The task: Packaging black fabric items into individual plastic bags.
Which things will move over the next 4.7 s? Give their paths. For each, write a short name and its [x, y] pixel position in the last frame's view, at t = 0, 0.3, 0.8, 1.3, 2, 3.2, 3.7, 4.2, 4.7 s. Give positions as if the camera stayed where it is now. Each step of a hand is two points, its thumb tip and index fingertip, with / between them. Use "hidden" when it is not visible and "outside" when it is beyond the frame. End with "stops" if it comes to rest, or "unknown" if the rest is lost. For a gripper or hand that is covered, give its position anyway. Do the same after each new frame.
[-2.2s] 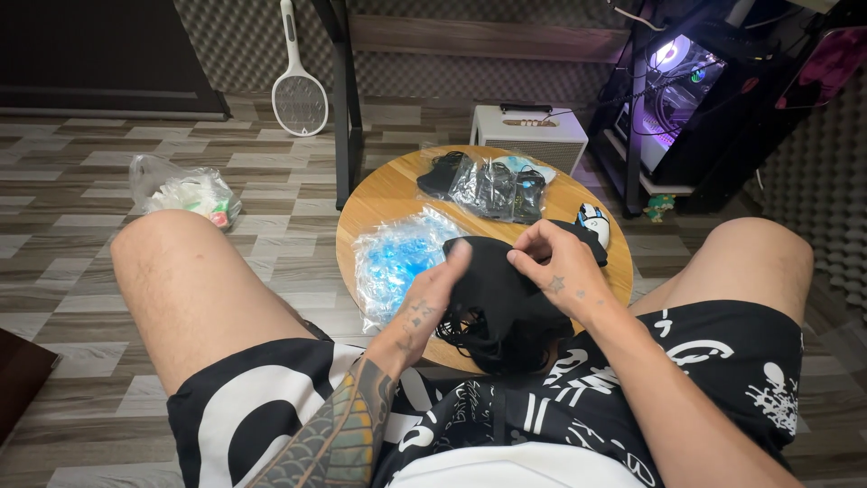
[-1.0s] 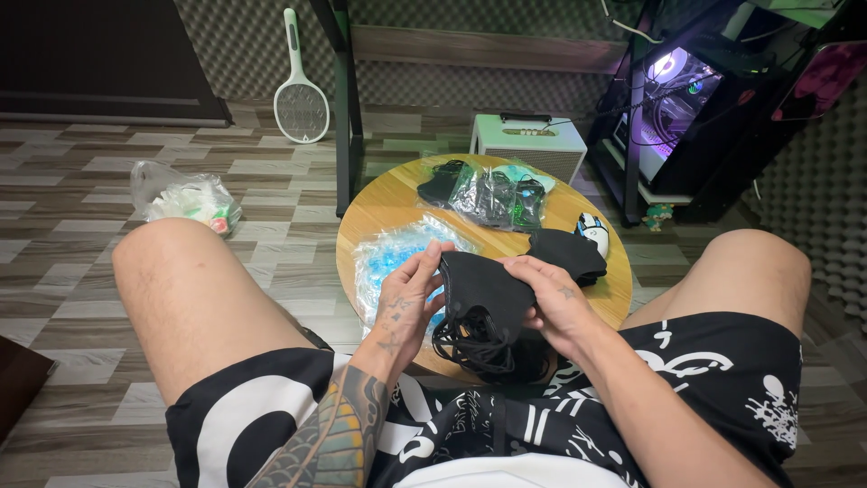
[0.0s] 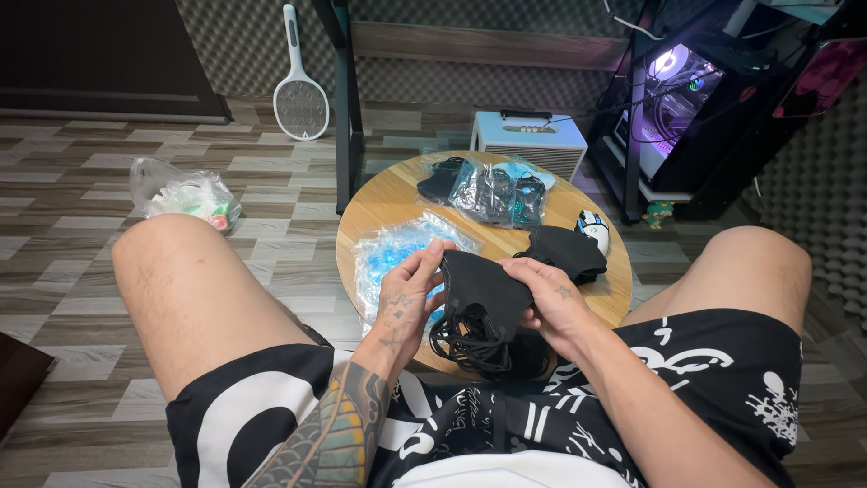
small stack of black face masks: [482, 300] [482, 300] [484, 301] [484, 300] [489, 298] [536, 257] [532, 259] [443, 309] [438, 242]
left hand: [443, 241]/[456, 248] [443, 242]/[456, 252] [446, 242]/[457, 254] [447, 242]/[457, 253] [472, 243]/[470, 255] [390, 299]/[358, 299] [402, 304]/[371, 302] [413, 254]/[399, 255] [401, 276]/[393, 269]
right hand: [503, 265]/[496, 271] [502, 266]/[496, 273] [501, 266]/[499, 277] [501, 265]/[500, 277] [513, 261]/[507, 265] [539, 249]/[550, 248] [533, 250]/[542, 250] [448, 315]/[449, 302] [443, 250]/[428, 233]

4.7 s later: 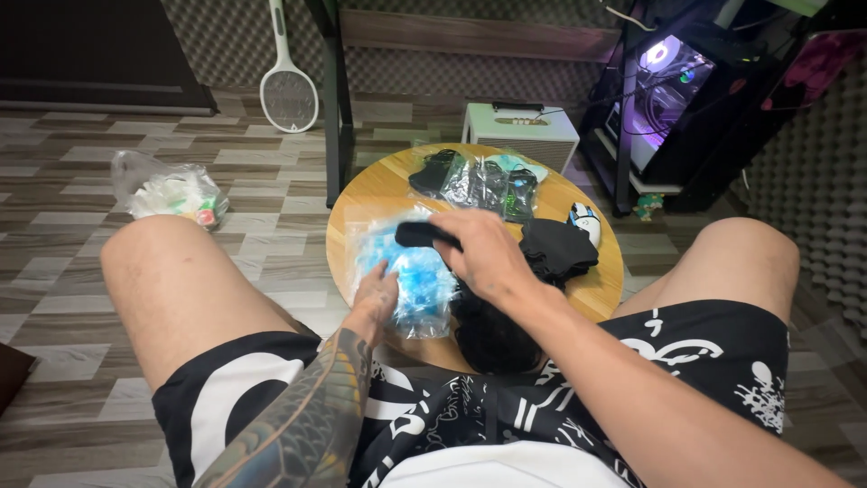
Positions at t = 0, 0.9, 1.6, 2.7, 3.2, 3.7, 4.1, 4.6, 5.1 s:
small stack of black face masks: [433, 239] [561, 207] [587, 239] [564, 229] [564, 245] [540, 243] [544, 248] [518, 205] [559, 202]
clear plastic bag: [402, 271] [486, 158] [500, 184] [506, 246] [534, 239] [540, 243] [549, 244] [528, 192] [553, 184]
left hand: [396, 272]/[387, 265] [443, 175]/[428, 154] [473, 197]/[478, 155] [537, 222]/[552, 176] [514, 144]/[450, 99] [534, 230]/[521, 200] [539, 190]/[538, 219] [496, 179]/[458, 167] [542, 208]/[515, 198]
right hand: [439, 246]/[424, 229] [581, 206]/[567, 204] [592, 226]/[607, 251] [574, 209]/[559, 223] [581, 221]/[563, 230] [569, 213]/[531, 211] [571, 220]/[540, 207] [677, 211]/[644, 215] [589, 239]/[577, 229]

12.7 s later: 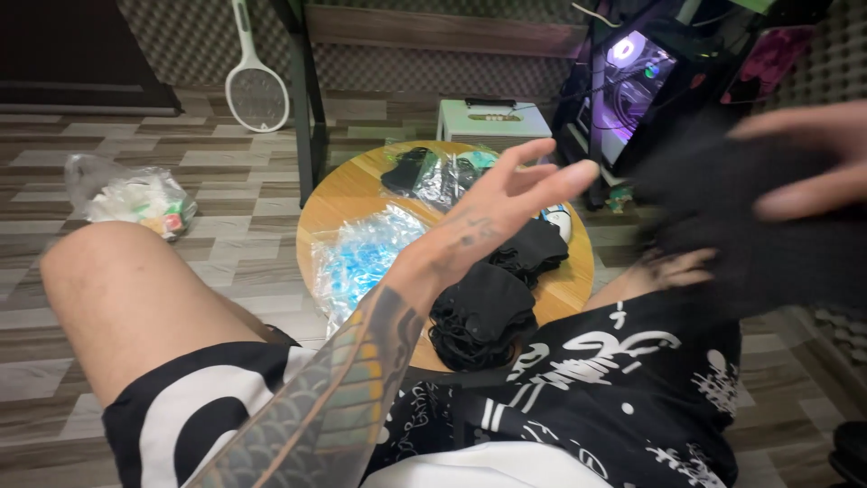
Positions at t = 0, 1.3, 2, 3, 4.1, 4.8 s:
thick stack of black face masks: [745, 217] [512, 275] [490, 280] [488, 292] stops
single black face mask: hidden hidden hidden hidden [482, 276] [413, 267]
left hand: [583, 175]/[551, 150] [481, 205]/[466, 191] [480, 217]/[475, 219] [431, 287]/[428, 280] [451, 260]/[439, 259] [408, 269]/[409, 271]
right hand: [720, 219]/[665, 173] [527, 234]/[525, 256] [518, 247]/[525, 243] [518, 282]/[533, 266] [507, 252]/[501, 237] [513, 282]/[523, 264]

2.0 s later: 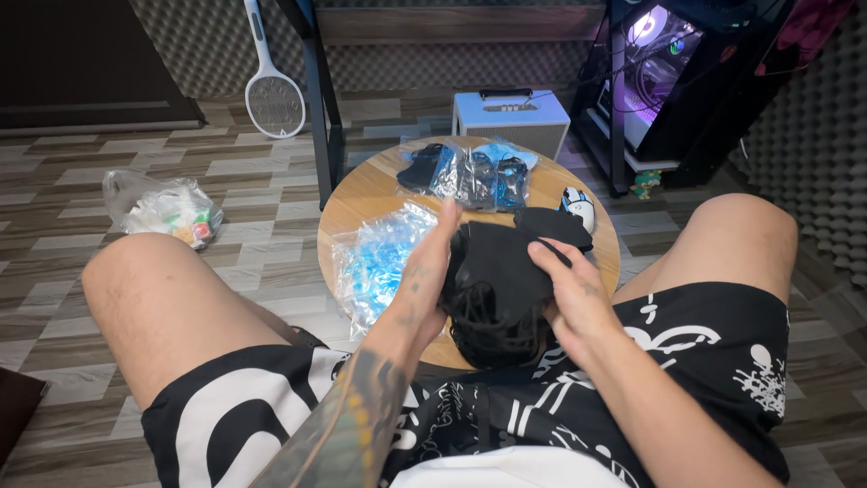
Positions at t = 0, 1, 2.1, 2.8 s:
single black face mask: hidden hidden [494, 271] [425, 265]
left hand: [485, 212]/[482, 214] [444, 284]/[441, 278] [459, 257]/[449, 256] [419, 267]/[422, 270]
right hand: [528, 240]/[537, 236] [535, 275]/[550, 258] [519, 245]/[513, 231] [529, 275]/[539, 257]

